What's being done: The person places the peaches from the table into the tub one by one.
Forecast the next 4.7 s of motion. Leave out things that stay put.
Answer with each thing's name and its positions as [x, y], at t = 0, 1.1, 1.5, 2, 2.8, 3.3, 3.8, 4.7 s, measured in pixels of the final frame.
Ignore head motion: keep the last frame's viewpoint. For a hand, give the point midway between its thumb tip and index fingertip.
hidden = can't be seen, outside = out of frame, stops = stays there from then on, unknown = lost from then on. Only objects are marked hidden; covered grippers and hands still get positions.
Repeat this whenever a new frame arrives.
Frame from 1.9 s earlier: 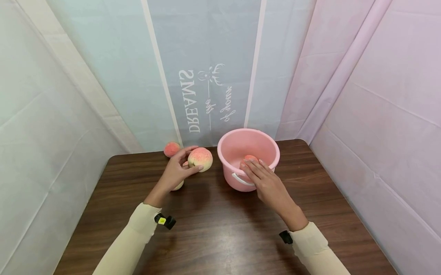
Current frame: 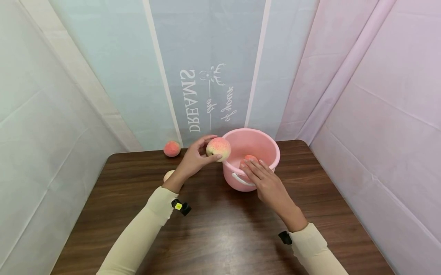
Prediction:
pink and yellow peach: [218, 149] [227, 146] [229, 146] [231, 145] [235, 151] [234, 164] stops
left hand: [222, 146] [231, 143] [233, 142] [236, 142] [239, 141] [236, 140] [226, 141] [214, 143]

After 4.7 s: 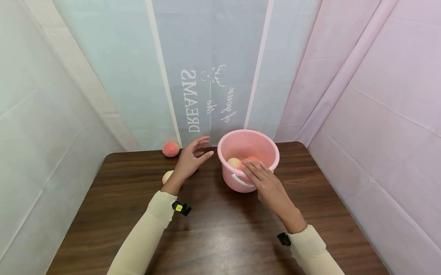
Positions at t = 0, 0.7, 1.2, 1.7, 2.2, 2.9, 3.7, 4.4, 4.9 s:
left hand: [214, 144] [197, 152] [179, 157] [173, 164] [167, 168] [169, 175] stops

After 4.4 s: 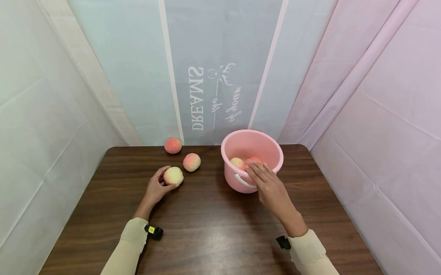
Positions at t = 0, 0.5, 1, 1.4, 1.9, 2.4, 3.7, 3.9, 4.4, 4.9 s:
pale yellow peach with pink side: [173, 176] [172, 175] [172, 174] [172, 174] [175, 172] [176, 169] [186, 164] [188, 161] [193, 157] [197, 155]
left hand: [175, 177] [173, 175] [173, 174] [174, 173] [177, 172] [177, 169] [188, 163] [190, 161] [193, 157] [198, 154]

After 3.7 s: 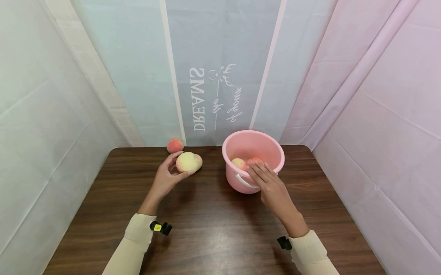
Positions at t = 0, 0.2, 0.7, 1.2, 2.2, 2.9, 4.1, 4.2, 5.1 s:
pale yellow peach with pink side: [187, 163] [189, 160] [193, 157] [197, 154] [206, 149] [212, 147] [224, 148] [225, 148] [231, 148]
left hand: [189, 163] [191, 160] [194, 157] [199, 154] [207, 148] [215, 146] [227, 146] [228, 147] [234, 146]

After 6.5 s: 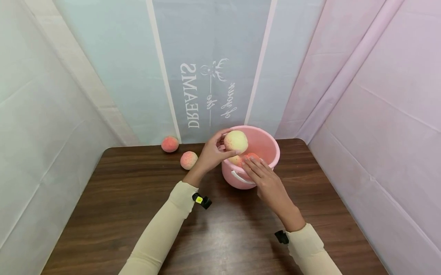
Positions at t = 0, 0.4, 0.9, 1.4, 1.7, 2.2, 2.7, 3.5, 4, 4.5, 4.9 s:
pale yellow peach with pink side: [236, 142] [237, 141] [238, 141] [240, 143] [245, 160] stops
left hand: [239, 141] [240, 139] [242, 139] [244, 140] [244, 141] [244, 141] [234, 139] [221, 141] [215, 142] [210, 143] [206, 145]

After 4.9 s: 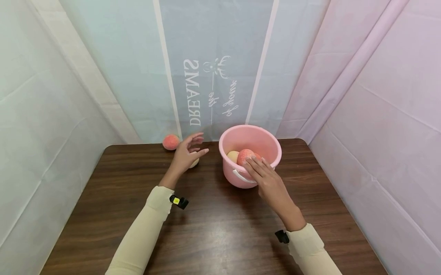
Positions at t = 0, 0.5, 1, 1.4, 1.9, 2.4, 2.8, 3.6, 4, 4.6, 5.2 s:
left hand: [208, 141] [205, 142] [202, 142] [200, 143] [195, 147] [193, 149] [192, 151] [190, 153] [190, 155] stops

